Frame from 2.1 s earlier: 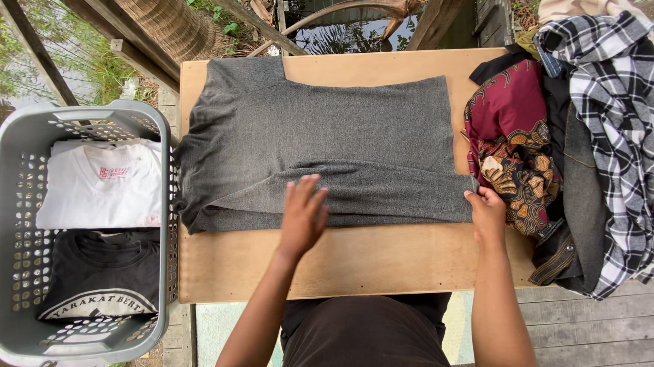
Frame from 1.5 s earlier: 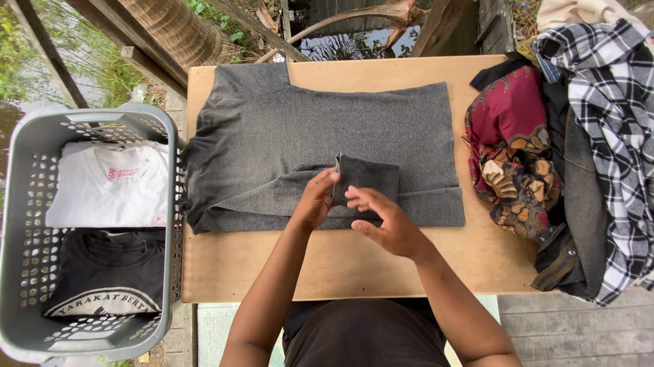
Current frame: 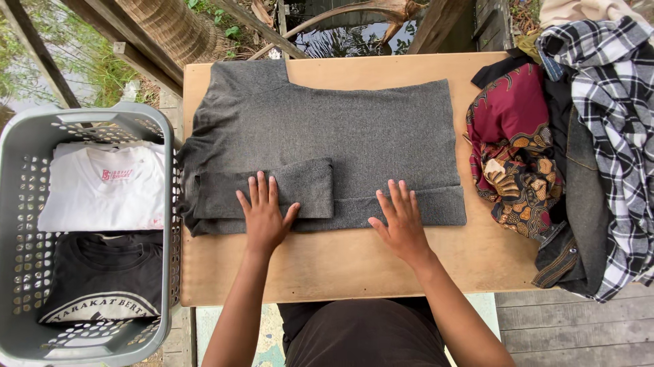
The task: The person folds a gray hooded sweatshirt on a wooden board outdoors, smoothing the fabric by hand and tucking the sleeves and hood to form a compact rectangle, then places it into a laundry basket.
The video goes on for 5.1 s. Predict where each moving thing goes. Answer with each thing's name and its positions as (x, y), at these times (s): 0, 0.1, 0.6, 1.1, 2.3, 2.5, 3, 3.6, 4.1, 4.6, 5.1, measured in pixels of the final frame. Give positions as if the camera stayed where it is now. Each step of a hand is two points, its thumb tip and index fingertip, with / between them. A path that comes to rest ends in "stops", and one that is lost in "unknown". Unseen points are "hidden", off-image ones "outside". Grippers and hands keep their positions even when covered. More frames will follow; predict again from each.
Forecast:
gray long-sleeved sweatshirt: (322, 156) (322, 155) (325, 153) (324, 156) (325, 172) (329, 176) stops
left hand: (295, 203)/(269, 177) (298, 202)/(270, 176) (272, 193)/(244, 169) (253, 202)/(224, 178) (230, 114)/(224, 107) (221, 113)/(217, 107) (210, 164)/(209, 158) (256, 105)/(239, 96) (242, 142)/(240, 145) (288, 120)/(259, 107) (248, 139)/(247, 145)
right hand: (371, 219)/(379, 191) (371, 219)/(381, 190) (411, 195)/(429, 167) (412, 198)/(429, 170) (401, 118)/(400, 105) (408, 121)/(413, 115) (440, 150)/(439, 142) (424, 162)/(426, 146) stops

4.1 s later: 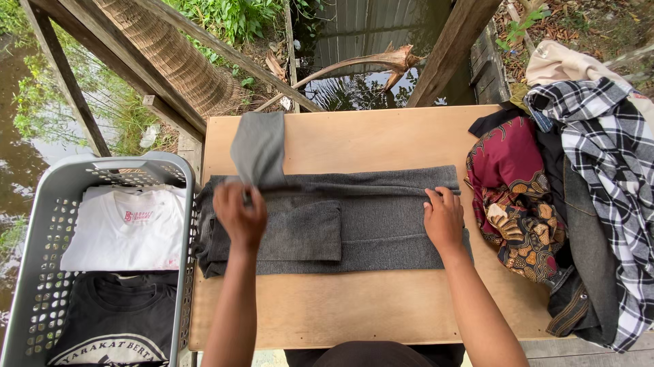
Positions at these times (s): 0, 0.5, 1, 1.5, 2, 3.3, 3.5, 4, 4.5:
left hand: (252, 191)/(250, 193) (294, 166)/(267, 155) (257, 188)/(256, 192) (302, 278)/(298, 247) (284, 313)/(278, 310) (282, 268)/(279, 267) (288, 249)/(276, 258) (264, 187)/(238, 171) (349, 199)/(334, 175)
right hand: (426, 204)/(428, 190) (426, 206)/(429, 191) (428, 205)/(431, 189) (424, 204)/(429, 188) (426, 203)/(431, 188) (430, 201)/(433, 198) (425, 199)/(431, 192) (409, 193)/(424, 171) (352, 208)/(353, 183)

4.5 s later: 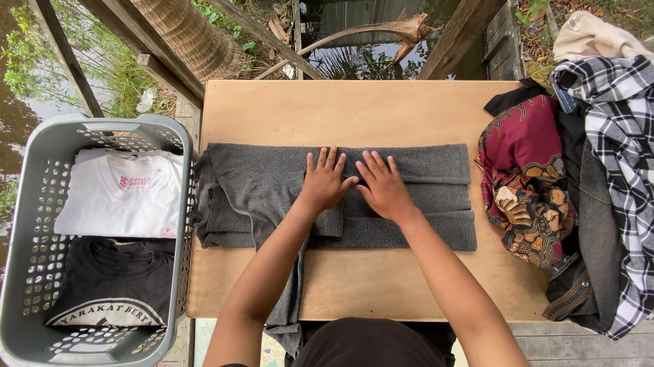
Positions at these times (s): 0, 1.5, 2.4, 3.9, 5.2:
left hand: (354, 177)/(340, 152) (231, 172)/(217, 175) (334, 194)/(314, 176) (224, 147)/(230, 151) (235, 148)/(216, 144)
right hand: (358, 186)/(360, 160) (382, 178)/(361, 181) (374, 171)/(359, 169) (378, 156)/(351, 150) (472, 158)/(470, 155)

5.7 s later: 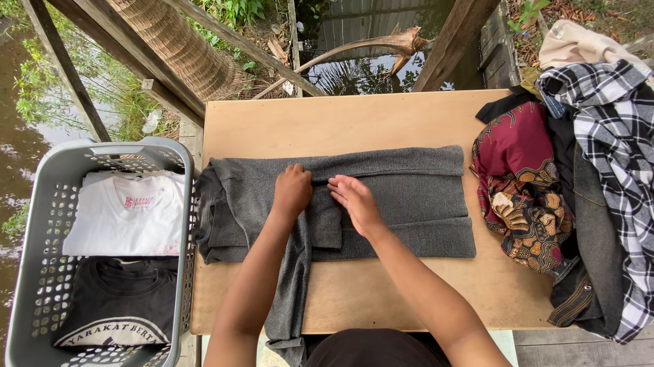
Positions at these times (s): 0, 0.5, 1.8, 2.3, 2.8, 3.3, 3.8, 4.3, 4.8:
gray long-sleeved sweatshirt: (332, 206) (333, 205) (335, 206) (333, 207) (332, 209) (332, 208) (332, 208) (335, 217) (334, 225)
left hand: (308, 180)/(306, 180) (313, 172)/(304, 167) (314, 183)/(306, 169) (307, 179)/(303, 174) (366, 194)/(360, 169) (269, 216)/(260, 220) (309, 316)/(295, 320) (311, 314)/(293, 306) (349, 357)/(348, 334)
right hand: (343, 182)/(336, 177) (356, 161)/(316, 161) (457, 157)/(466, 153) (454, 177)/(468, 169) (383, 188)/(393, 161) (421, 202)/(429, 185) (335, 336)/(322, 309) (352, 352)/(337, 328) (369, 359)/(353, 343)

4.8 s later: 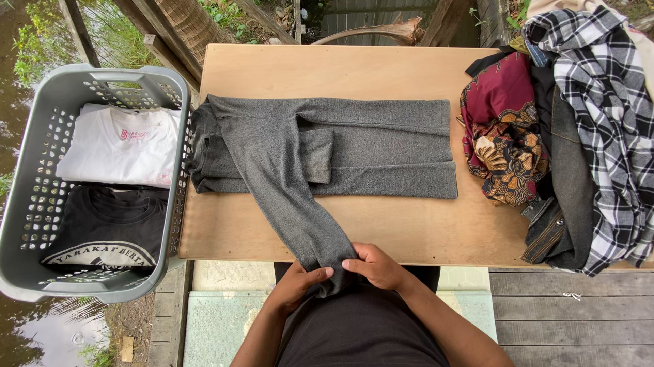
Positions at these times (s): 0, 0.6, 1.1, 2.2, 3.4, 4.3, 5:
left hand: (327, 266)/(329, 254) (321, 268)/(329, 249) (335, 225)/(337, 213) (260, 130)/(263, 128) (292, 116)/(275, 94) (230, 101)/(230, 91) (199, 97)/(199, 86)
right hand: (346, 267)/(332, 256) (345, 267)/(350, 234) (351, 238)/(351, 214) (440, 143)/(444, 140) (478, 115)/(481, 116) (402, 146)/(400, 134) (380, 160)/(383, 148)

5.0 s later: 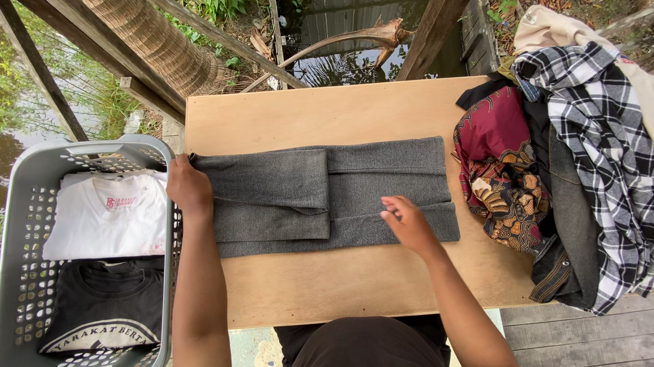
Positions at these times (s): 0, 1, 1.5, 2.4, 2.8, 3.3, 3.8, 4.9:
gray long-sleeved sweatshirt: (319, 197) (320, 196) (318, 196) (313, 194) (310, 193) (300, 198) (269, 199) (268, 199)
left hand: (187, 168)/(186, 157) (213, 172)/(190, 159) (259, 185)/(231, 168) (413, 248)/(418, 223) (417, 215)/(415, 193) (379, 220)/(374, 214) (274, 244)/(271, 240) (298, 231)/(264, 217)
right hand: (382, 213)/(383, 198) (385, 214)/(392, 188) (421, 214)/(437, 193) (430, 211)/(446, 204) (434, 184)/(432, 184) (402, 144)/(411, 132) (265, 164)/(269, 151) (325, 173)/(332, 146)

